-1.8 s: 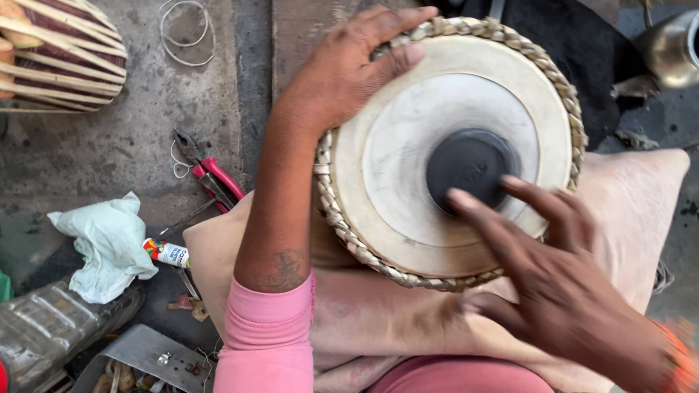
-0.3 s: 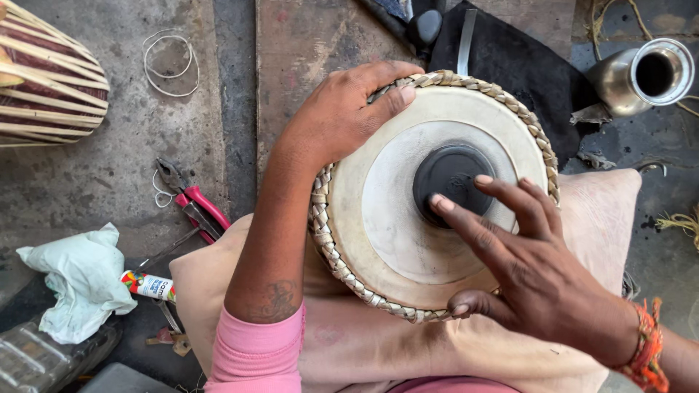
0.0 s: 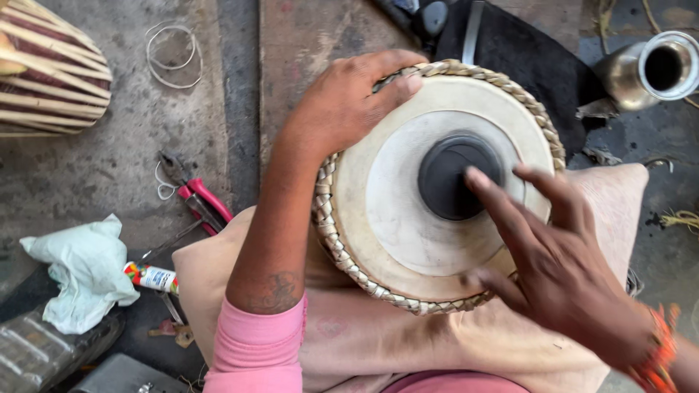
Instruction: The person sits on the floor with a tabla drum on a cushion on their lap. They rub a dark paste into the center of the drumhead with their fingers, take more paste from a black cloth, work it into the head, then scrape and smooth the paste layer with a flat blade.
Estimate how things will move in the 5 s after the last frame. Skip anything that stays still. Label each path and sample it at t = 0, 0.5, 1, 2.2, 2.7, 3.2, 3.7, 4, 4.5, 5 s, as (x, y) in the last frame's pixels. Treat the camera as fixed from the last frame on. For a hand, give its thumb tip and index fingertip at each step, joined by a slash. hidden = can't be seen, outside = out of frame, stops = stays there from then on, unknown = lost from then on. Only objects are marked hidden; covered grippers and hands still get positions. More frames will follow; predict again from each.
left hand: (418, 81)/(419, 60) (418, 77)/(417, 56) (415, 81)/(414, 61) (408, 69)/(407, 50) (417, 76)/(426, 57) (418, 74)/(425, 59) (412, 76)/(421, 60) (411, 78)/(421, 60) stops
right hand: (448, 272)/(467, 164) (455, 298)/(458, 182) (445, 291)/(451, 185) (444, 275)/(473, 201) (457, 287)/(447, 187) (448, 276)/(459, 165) (448, 280)/(461, 167) (425, 284)/(427, 184) (446, 279)/(460, 167) (420, 274)/(424, 179)

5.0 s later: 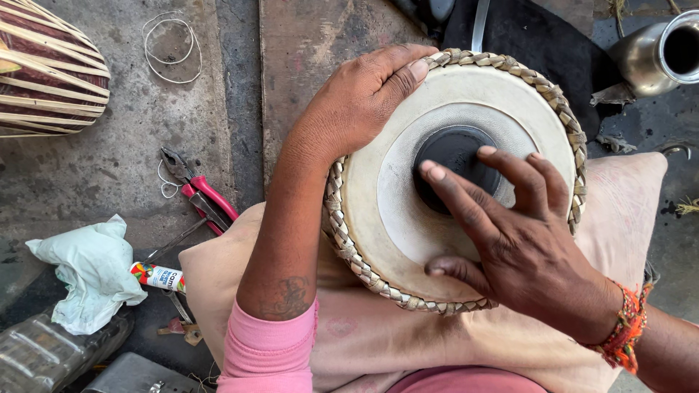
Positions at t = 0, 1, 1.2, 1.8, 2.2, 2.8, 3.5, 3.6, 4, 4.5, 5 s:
tabla drum with cream head, black center and braided rim: (455, 181) (457, 177) (460, 175) (461, 177) (461, 176) (461, 176) (461, 163) stops
left hand: (423, 72)/(430, 48) (436, 64)/(451, 29) (429, 61)/(443, 37) (432, 60)/(443, 39) (428, 61)/(439, 39) (431, 57)/(440, 39) (418, 54)/(423, 32) (416, 50)/(416, 38) stops
right hand: (433, 272)/(436, 174) (472, 283)/(470, 191) (458, 291)/(449, 192) (443, 269)/(465, 151) (426, 291)/(429, 188) (452, 264)/(487, 169) (465, 295)/(471, 184) (457, 297)/(456, 190) (448, 304)/(448, 191) (440, 312)/(441, 195) (435, 269)/(453, 165)

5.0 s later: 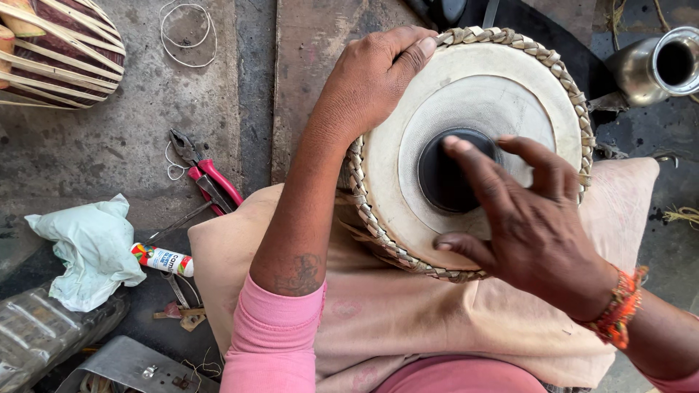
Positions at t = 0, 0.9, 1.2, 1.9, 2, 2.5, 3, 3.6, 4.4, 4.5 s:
tabla drum with cream head, black center and braided rim: (471, 154) (470, 154) (468, 151) (459, 153) (459, 153) (459, 153) (459, 152) (460, 154) (456, 157) (452, 160)
left hand: (433, 43)/(430, 33) (433, 46)/(428, 34) (409, 39)/(396, 52) (421, 48)/(417, 25) (418, 47)/(414, 29) (418, 47)/(415, 31) (417, 48)/(413, 30) (420, 51)/(417, 30) (429, 68)/(417, 5) (424, 77)/(419, 18)
right hand: (442, 251)/(464, 150) (441, 239)/(467, 147) (482, 221)/(513, 155) (451, 289)/(449, 195) (446, 285)/(445, 191) (466, 278)/(479, 171) (435, 287)/(439, 191) (437, 258)/(453, 164) (487, 242)/(505, 169) (483, 270)/(498, 179)

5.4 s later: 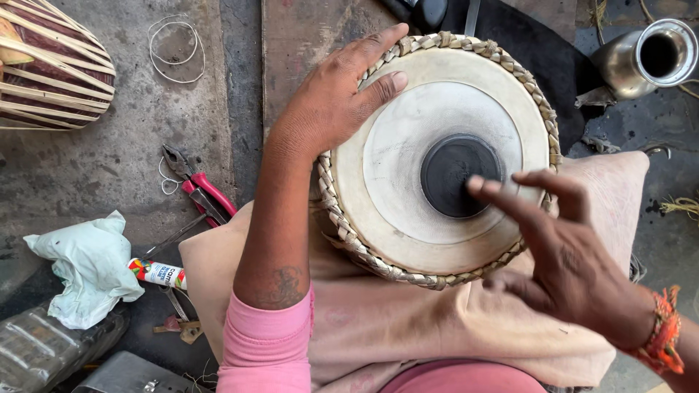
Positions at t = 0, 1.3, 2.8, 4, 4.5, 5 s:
left hand: (404, 82)/(396, 25) (406, 83)/(397, 25) (420, 66)/(406, 13) (420, 80)/(427, 28) stops
right hand: (468, 286)/(477, 176) (444, 293)/(443, 194) (479, 235)/(495, 151) (453, 236)/(476, 137) (438, 275)/(441, 173) (435, 246)/(447, 148)

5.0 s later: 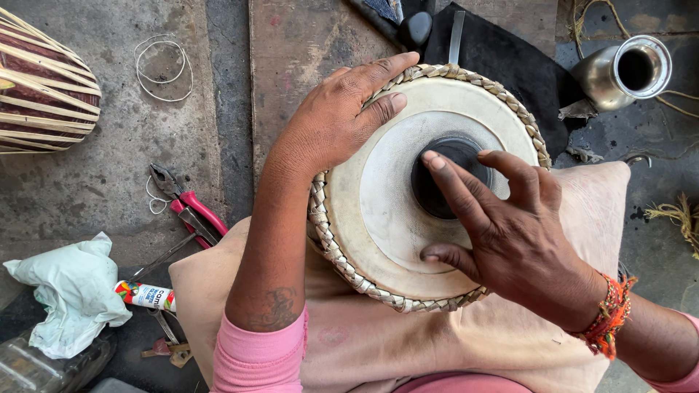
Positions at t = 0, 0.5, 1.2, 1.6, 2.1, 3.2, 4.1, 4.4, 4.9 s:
tabla drum with cream head, black center and braided rim: (429, 188) (426, 186) (437, 180) (438, 180) (436, 181) (413, 187) stops
thin flat metal blade: (455, 38) (455, 38) (455, 38) (455, 38) (455, 38) (458, 69) (572, 69) (638, 69) (597, 45)
left hand: (404, 100)/(410, 53) (401, 98)/(407, 53) (402, 84)/(410, 47) (405, 82)/(413, 48) (403, 84)/(411, 51) (189, 69)/(215, 127) (564, 41)/(545, 87) (595, 92)/(608, 65) (574, 42)/(573, 32)
right hand: (427, 263)/(435, 167) (446, 259)/(483, 169) (450, 296)/(435, 192) (418, 278)/(405, 184) (409, 252)/(412, 150) (445, 131)/(439, 97) (473, 52)/(478, 47) (628, 42)/(626, 34) (623, 48)/(628, 23)

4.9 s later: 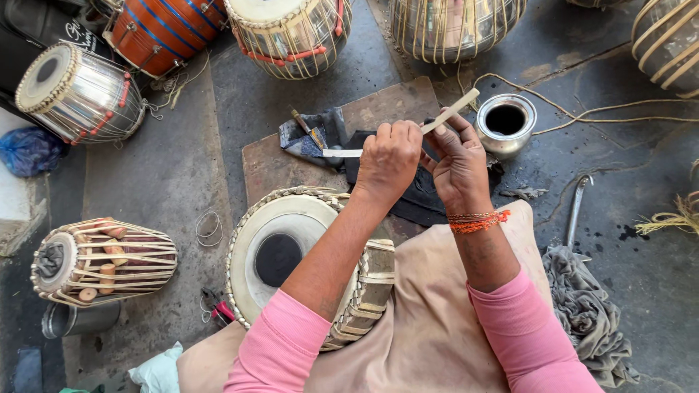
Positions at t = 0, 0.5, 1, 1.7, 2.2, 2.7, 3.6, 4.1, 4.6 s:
thin flat metal blade: (408, 136) (400, 135) (390, 134) (393, 140) (422, 139) (431, 129) (347, 249) (343, 288) (318, 227)
left hand: (409, 136)/(405, 130) (400, 141)/(404, 111) (391, 138)/(404, 113) (395, 143)/(400, 125) (425, 145)/(411, 146) (439, 131)/(423, 117) (340, 264)/(326, 256) (281, 337)/(276, 308) (261, 274)/(259, 268)
right hand: (444, 126)/(449, 107) (452, 128)/(446, 112) (446, 135)/(438, 110) (449, 125)/(475, 96) (462, 118)/(461, 112) (451, 126)/(446, 127) (416, 180)/(411, 162) (375, 286)/(356, 263) (342, 245)/(334, 235)

